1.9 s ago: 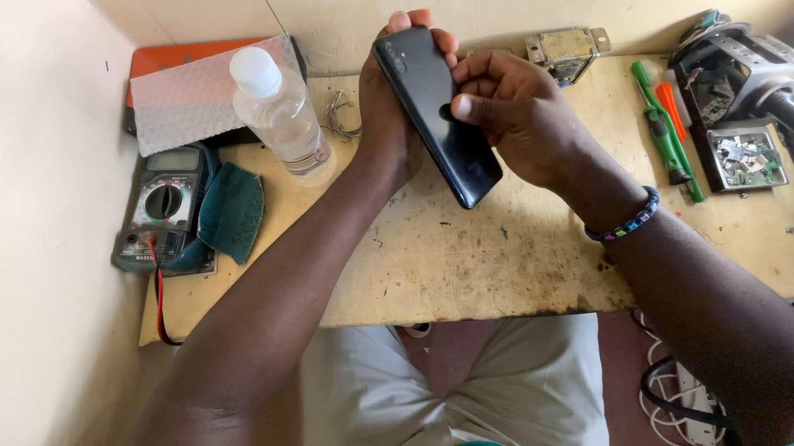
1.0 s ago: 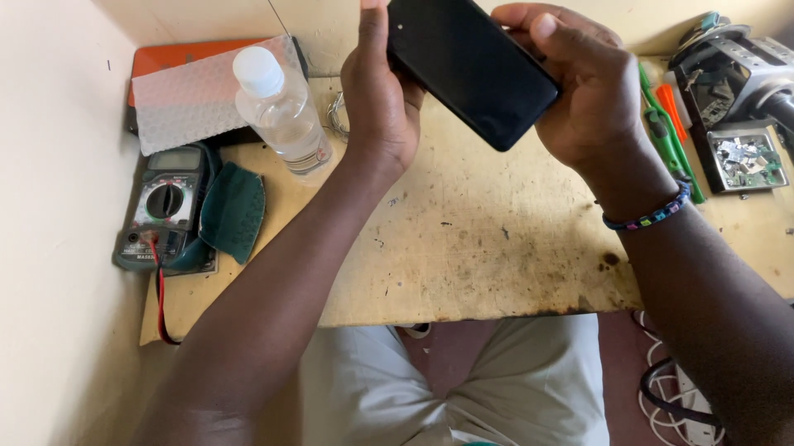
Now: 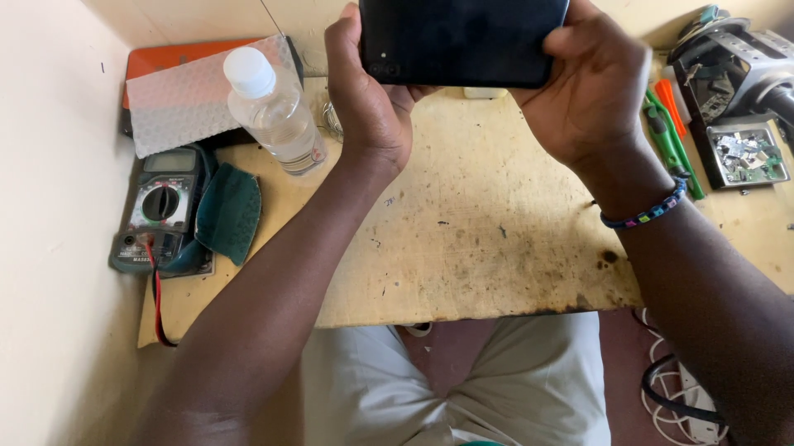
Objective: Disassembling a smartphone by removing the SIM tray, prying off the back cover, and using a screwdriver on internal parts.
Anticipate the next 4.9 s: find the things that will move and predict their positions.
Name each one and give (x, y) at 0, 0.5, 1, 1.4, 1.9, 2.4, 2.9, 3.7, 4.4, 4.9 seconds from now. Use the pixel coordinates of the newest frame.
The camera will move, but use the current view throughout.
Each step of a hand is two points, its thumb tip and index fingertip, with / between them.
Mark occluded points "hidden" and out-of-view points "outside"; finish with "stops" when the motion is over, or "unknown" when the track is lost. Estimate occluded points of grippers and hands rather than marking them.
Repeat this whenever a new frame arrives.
black smartphone: (462, 38) (446, 38) (439, 37) (441, 52) (435, 57) (436, 61) (456, 69) (484, 84) (422, 46) (415, 49)
left hand: (348, 18)/(394, 16) (422, 9)/outside (412, 4)/outside (416, 0)/(408, 46) (363, 3)/outside outside/(487, 6) (469, 24)/(485, 19) (498, 70)/(479, 0) (413, 6)/(405, 11) (411, 16)/(401, 17)
right hand: (555, 45)/(541, 20) (490, 68)/outside (521, 25)/(481, 15) (453, 104)/(461, 65) (478, 72)/(440, 67) (464, 91)/(460, 95) (480, 62)/(471, 52) (512, 39)/(502, 34) (478, 106)/(466, 49) (499, 107)/(457, 58)

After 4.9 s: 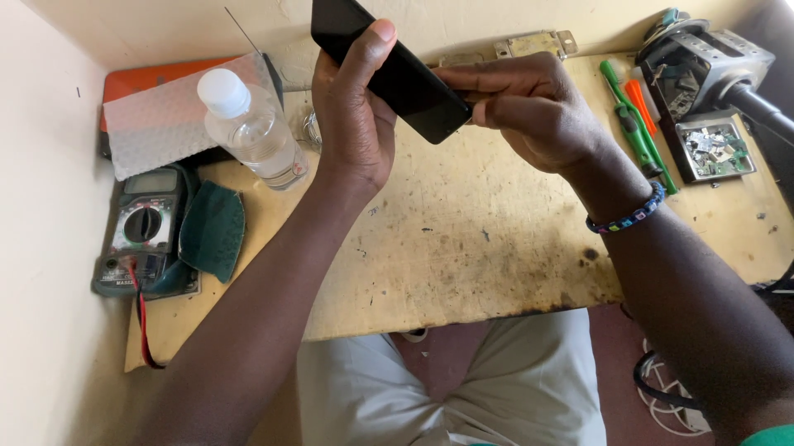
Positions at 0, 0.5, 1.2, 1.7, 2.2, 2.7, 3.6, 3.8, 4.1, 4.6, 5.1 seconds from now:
black smartphone: (390, 64) (384, 66) (377, 69) (376, 69) (387, 76) (420, 114) (412, 108) stops
left hand: (383, 34)/(374, 34) (399, 39)/(374, 31) (399, 40)/(363, 28) (405, 42)/(356, 31) (422, 50)/(364, 41) (442, 83)/(425, 80) (421, 91)/(403, 85) (425, 92)/(407, 88) (427, 86)/(408, 82) (434, 87)/(415, 81) (436, 86)/(417, 82)
right hand: (475, 117)/(431, 72) (455, 105)/(433, 83) (444, 108)/(419, 89) (447, 102)/(421, 90) (466, 102)/(442, 104) outside/(361, 16) (276, 27)/(257, 33) (278, 39)/(262, 41) (273, 33)/(254, 37) (266, 32)/(254, 30) (276, 34)/(260, 36)

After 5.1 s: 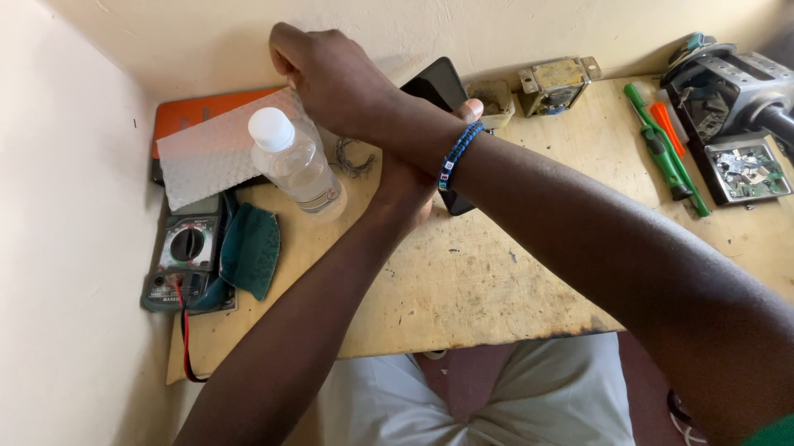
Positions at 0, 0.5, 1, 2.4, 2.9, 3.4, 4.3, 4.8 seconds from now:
black smartphone: (440, 136) (439, 134) (442, 126) (433, 119) (432, 121) (431, 119) (435, 123) (442, 118)
thin metal needle: (285, 74) (279, 63) (495, 102) (489, 135) (517, 107) (497, 153) hidden hidden
left hand: (462, 116)/(444, 112) (466, 121)/(447, 116) (460, 94)/(441, 94) (440, 88)/(426, 94) (447, 86)/(428, 95) (456, 87)/(407, 92) (466, 95)/(408, 101) (476, 96)/(425, 72)
right hand: (311, 69)/(297, 72) (308, 73)/(271, 32) (517, 75)/(528, 63) (502, 115)/(515, 109) (535, 85)/(547, 73) (498, 152)/(496, 162) (530, 159)/(532, 168) (544, 164)/(533, 173)

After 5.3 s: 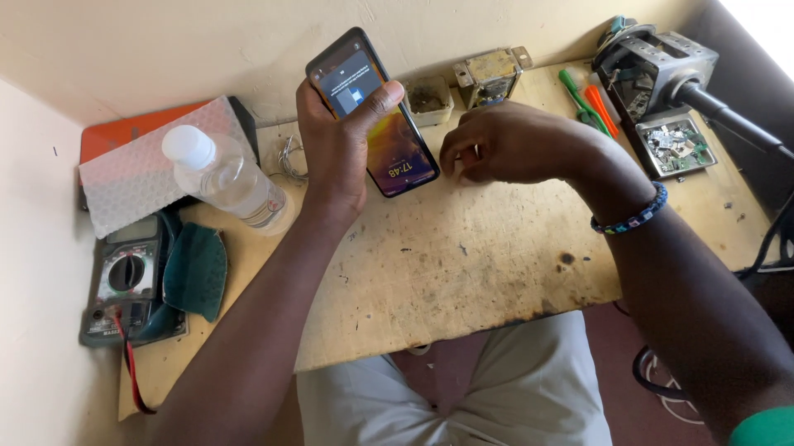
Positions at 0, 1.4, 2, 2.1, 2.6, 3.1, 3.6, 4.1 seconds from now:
black smartphone: (372, 113) (458, 96) (446, 133) (437, 121) (417, 114) (411, 117) (402, 117) (402, 118)
left hand: (396, 89)/(350, 69) (406, 108)/(407, 95) (394, 84)/(485, 129) (380, 78)/(477, 107) (366, 75)/(457, 82) (349, 72)/(451, 83) (339, 73)/(441, 78) (338, 73)/(439, 80)
right hand: (467, 176)/(447, 173) (518, 16)/(510, 5) (504, 11)/(463, 29) (507, 12)/(462, 29) (483, 35)/(447, 56) (474, 42)/(441, 54) (466, 52)/(436, 56) (465, 55)/(435, 55)

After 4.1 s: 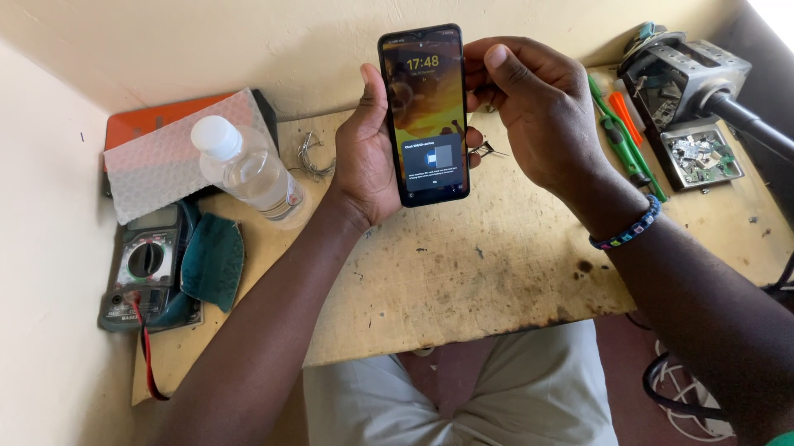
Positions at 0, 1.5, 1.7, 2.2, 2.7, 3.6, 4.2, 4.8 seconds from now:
black smartphone: (426, 115) (435, 120) (435, 118) (425, 116) (422, 112) (413, 108) (404, 103) (405, 103)
left hand: (365, 68)/(464, 79) (366, 67)/(459, 77) (363, 68)/(456, 76) (353, 66)/(440, 59) (349, 67)/(436, 54) (338, 61)/(445, 57) (330, 59)/(424, 48) (332, 58)/(419, 42)
right hand: (493, 54)/(462, 53) (426, 101)/(445, 76) (428, 99)/(448, 72) (431, 113)/(438, 64) (452, 114)/(436, 57) (440, 149)/(433, 47) (433, 162)/(436, 42) (426, 155)/(439, 44)

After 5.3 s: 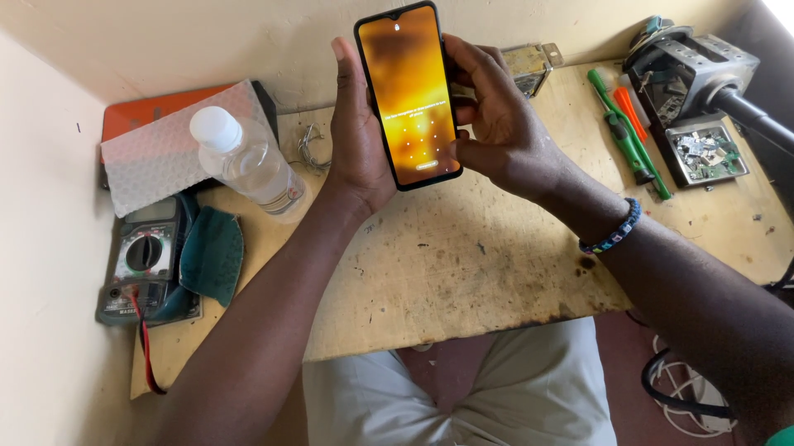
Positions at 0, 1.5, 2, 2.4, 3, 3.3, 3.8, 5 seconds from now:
black smartphone: (409, 97) (457, 46) (411, 77) (398, 91) (386, 101) (379, 103) (377, 104) (385, 108)
left hand: (333, 49)/(421, 37) (317, 58)/(383, 70) (357, 49)/(375, 63) (362, 54)/(366, 51) (371, 60)/(348, 63) (364, 57)/(339, 66) (362, 59)/(337, 67) (398, 60)/(352, 67)
right hand: (442, 145)/(440, 34) (530, 34)/outside (464, 130)/(483, 102) (470, 153)/(430, 107) (448, 134)/(425, 109) (443, 147)/(417, 114) (443, 151)/(413, 115) (448, 131)/(414, 102)

